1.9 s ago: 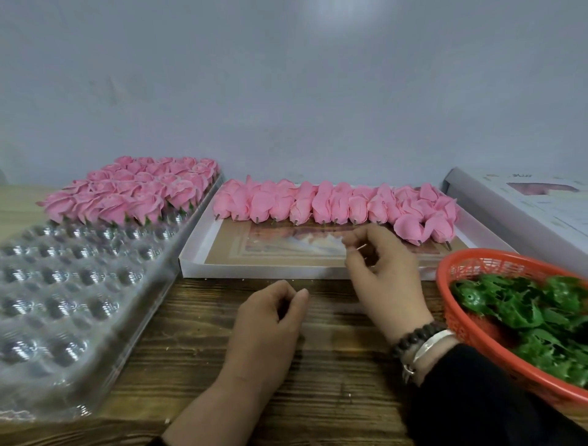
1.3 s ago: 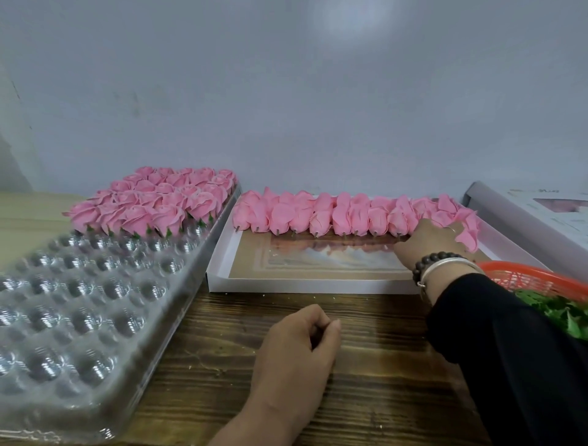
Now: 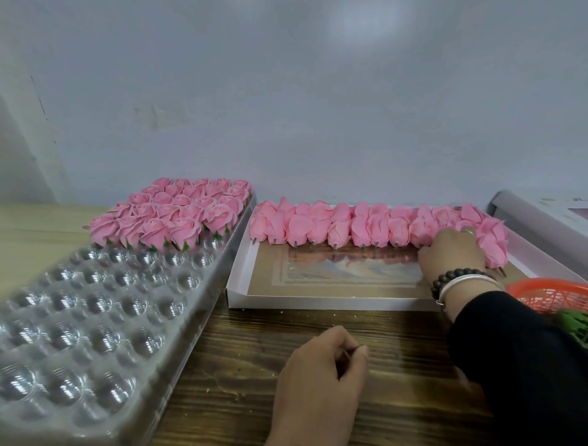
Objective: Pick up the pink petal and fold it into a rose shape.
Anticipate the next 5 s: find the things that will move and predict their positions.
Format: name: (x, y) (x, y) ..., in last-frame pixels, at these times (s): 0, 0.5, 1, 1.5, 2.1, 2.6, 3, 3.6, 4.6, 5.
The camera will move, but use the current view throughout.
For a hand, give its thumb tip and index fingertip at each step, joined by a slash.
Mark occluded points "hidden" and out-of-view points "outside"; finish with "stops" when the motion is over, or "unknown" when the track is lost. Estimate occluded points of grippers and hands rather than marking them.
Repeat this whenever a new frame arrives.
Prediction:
pink foam rose bud: hidden (382, 312) (343, 349) (345, 341) (364, 359) (329, 339) (341, 362) (365, 369) (326, 343) (333, 345)
left hand: (367, 339)/(360, 361) (387, 336)/(408, 327) (372, 324)/(384, 320) (388, 341)/(364, 326) (397, 368)/(397, 345) (379, 333)/(370, 331) (373, 321)/(377, 339) (382, 370)/(364, 278) (387, 333)/(380, 347) (379, 327)/(376, 336)
right hand: (431, 247)/(438, 243) (417, 317)/(368, 303) (360, 360)/(332, 319) (369, 339)/(357, 348) (379, 329)/(368, 324) (322, 376)/(345, 345) (330, 371)/(320, 372) (340, 378)/(333, 340) (373, 343)/(373, 311) (329, 370)/(339, 350)

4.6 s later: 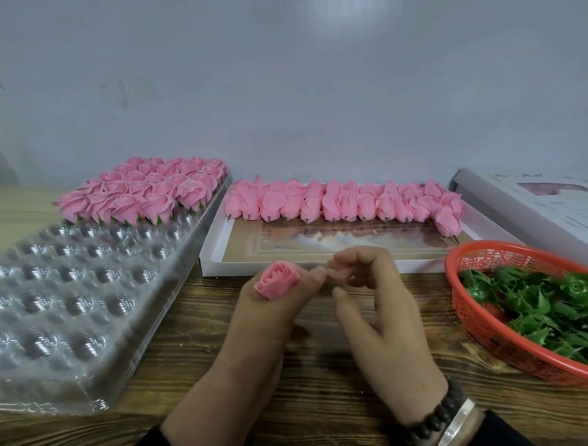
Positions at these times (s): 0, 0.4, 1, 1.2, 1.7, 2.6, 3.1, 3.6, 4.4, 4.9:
pink foam rose bud: (277, 280) (287, 286) (301, 293) (306, 306) (317, 314) (332, 292) stops
left hand: (338, 280)/(331, 291) (331, 276)/(333, 288) (328, 309)/(326, 284) (333, 323)/(316, 244) (345, 340)/(318, 237) (336, 267)/(338, 246) unknown
right hand: (327, 290)/(326, 261) (291, 318)/(299, 299) (311, 318)/(291, 261) (307, 323)/(277, 288) (304, 334)/(295, 311) (332, 290)/(339, 288) stops

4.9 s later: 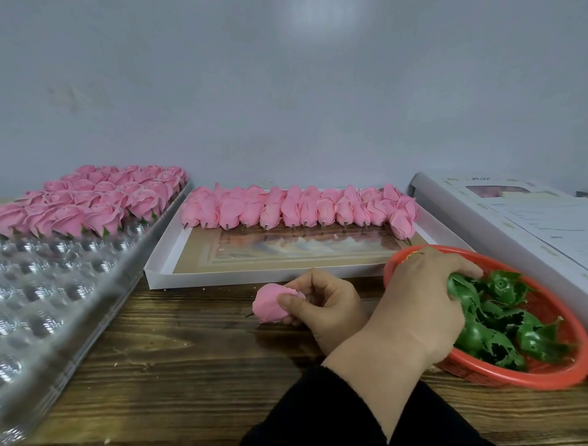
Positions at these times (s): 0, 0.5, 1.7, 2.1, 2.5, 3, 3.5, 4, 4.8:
pink foam rose bud: (275, 303) (292, 296) (286, 289) (284, 288) (268, 309) (254, 299) (227, 292) (227, 289) (236, 288)
green plastic calyx: hidden (286, 251) (263, 285) (267, 294) (256, 324) (256, 317) (256, 310) (254, 307) (263, 311)
right hand: (276, 298)/(279, 295) (286, 293)/(287, 291) (284, 292)/(285, 286) (286, 292)/(283, 291) (260, 312)/(258, 298) (255, 299)/(248, 267) (242, 327)/(253, 294) (232, 326)/(247, 301) (242, 328)/(256, 323)

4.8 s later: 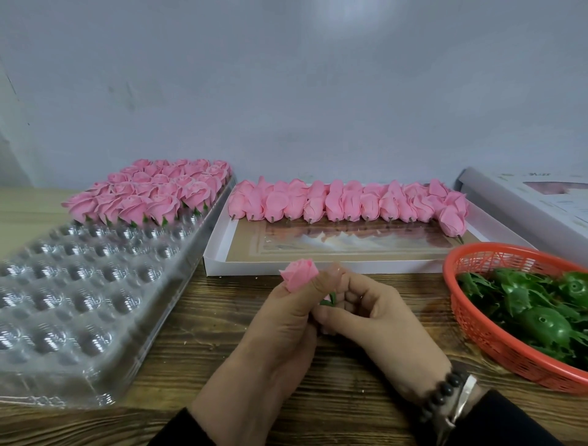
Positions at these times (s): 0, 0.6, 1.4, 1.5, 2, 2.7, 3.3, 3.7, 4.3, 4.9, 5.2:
pink foam rose bud: (300, 277) (327, 296) (331, 307) (330, 306) (342, 296) (335, 299) (329, 304) (333, 302) (353, 304) (331, 290) (341, 307)
green plastic calyx: (328, 300) hidden hidden hidden (332, 319) (328, 318) hidden hidden hidden hidden hidden
left hand: (351, 270)/(355, 279) (346, 306)/(356, 298) (353, 317)/(352, 293) (354, 314)/(356, 300) (360, 332)/(349, 232) (362, 335)/(357, 268) (360, 322)/(358, 313) (363, 317)/(364, 319) (349, 306)/(360, 282) (355, 303)/(357, 305) (362, 298)/(368, 304)
right hand: (306, 316)/(323, 311) (317, 312)/(298, 275) (320, 308)/(318, 310) (318, 307)/(316, 308) (334, 296)/(331, 293) (328, 296)/(330, 292) (320, 307)/(313, 307) (322, 300)/(313, 286) (317, 287)/(297, 279) (317, 304)/(306, 257) (347, 267)/(311, 268)

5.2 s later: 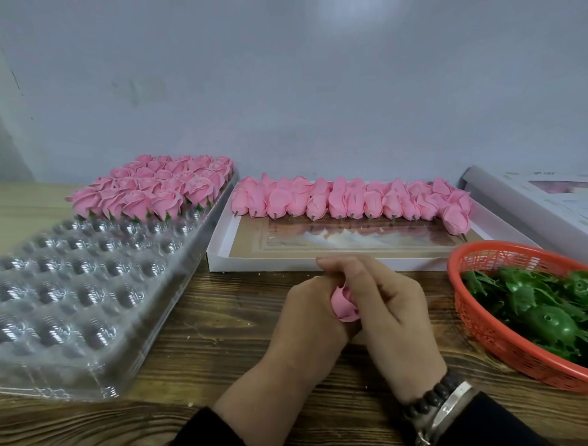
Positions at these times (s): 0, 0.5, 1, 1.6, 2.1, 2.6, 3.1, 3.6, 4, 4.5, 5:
pink foam rose bud: (345, 303) (351, 296) (357, 293) (349, 291) (343, 290) (339, 290) (359, 297) (338, 286) (340, 288) (343, 291) (359, 294)
left hand: (366, 294)/(372, 300) (354, 302)/(377, 296) (347, 286)/(361, 299) (369, 287)/(362, 303) (360, 287)/(376, 269) (366, 302)/(367, 304) (353, 306)/(369, 296) (358, 291)/(358, 289) (362, 287)/(377, 275) (375, 304)/(375, 310) (369, 303)/(383, 304)
right hand: (353, 262)/(316, 264) (316, 289)/(300, 265) (330, 270)/(314, 238) (310, 310)/(306, 261) (326, 268)/(298, 265) (313, 326)/(313, 245) (323, 285)/(303, 273) (320, 325)/(317, 249) (333, 266)/(303, 271) (309, 333)/(313, 242) (314, 298)/(311, 256)

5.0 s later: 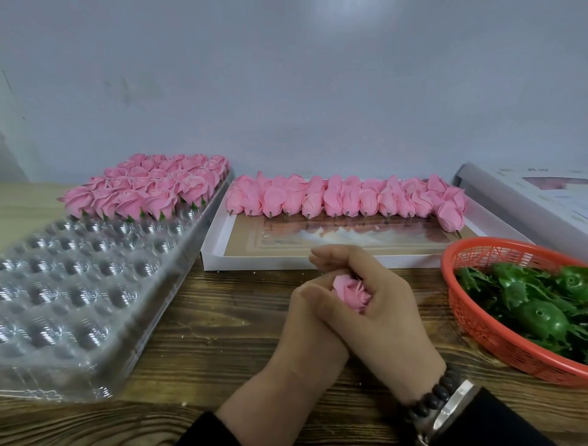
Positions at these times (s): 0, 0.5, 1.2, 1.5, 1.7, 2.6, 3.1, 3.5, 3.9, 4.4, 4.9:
pink foam rose bud: (352, 292) (338, 289) (339, 291) (340, 292) (341, 291) (316, 277) (350, 293) (342, 299) (349, 292) (343, 294) (349, 289)
left hand: (363, 300)/(377, 302) (363, 290)/(362, 294) (365, 332)/(374, 360) (373, 299)/(375, 309) (365, 293)/(365, 307) (352, 277)/(359, 280) (368, 317)/(380, 310) (364, 310)/(367, 328) (349, 297)/(366, 288) (366, 298)/(372, 310) (349, 294)/(363, 303)
right hand: (306, 296)/(303, 254) (315, 333)/(306, 264) (307, 292)/(281, 296) (300, 326)/(305, 235) (303, 309)/(304, 241) (312, 312)/(317, 248) (309, 285)/(292, 279) (306, 310)/(297, 265) (308, 288)/(300, 265) (311, 301)/(295, 269) (316, 290)/(306, 247)

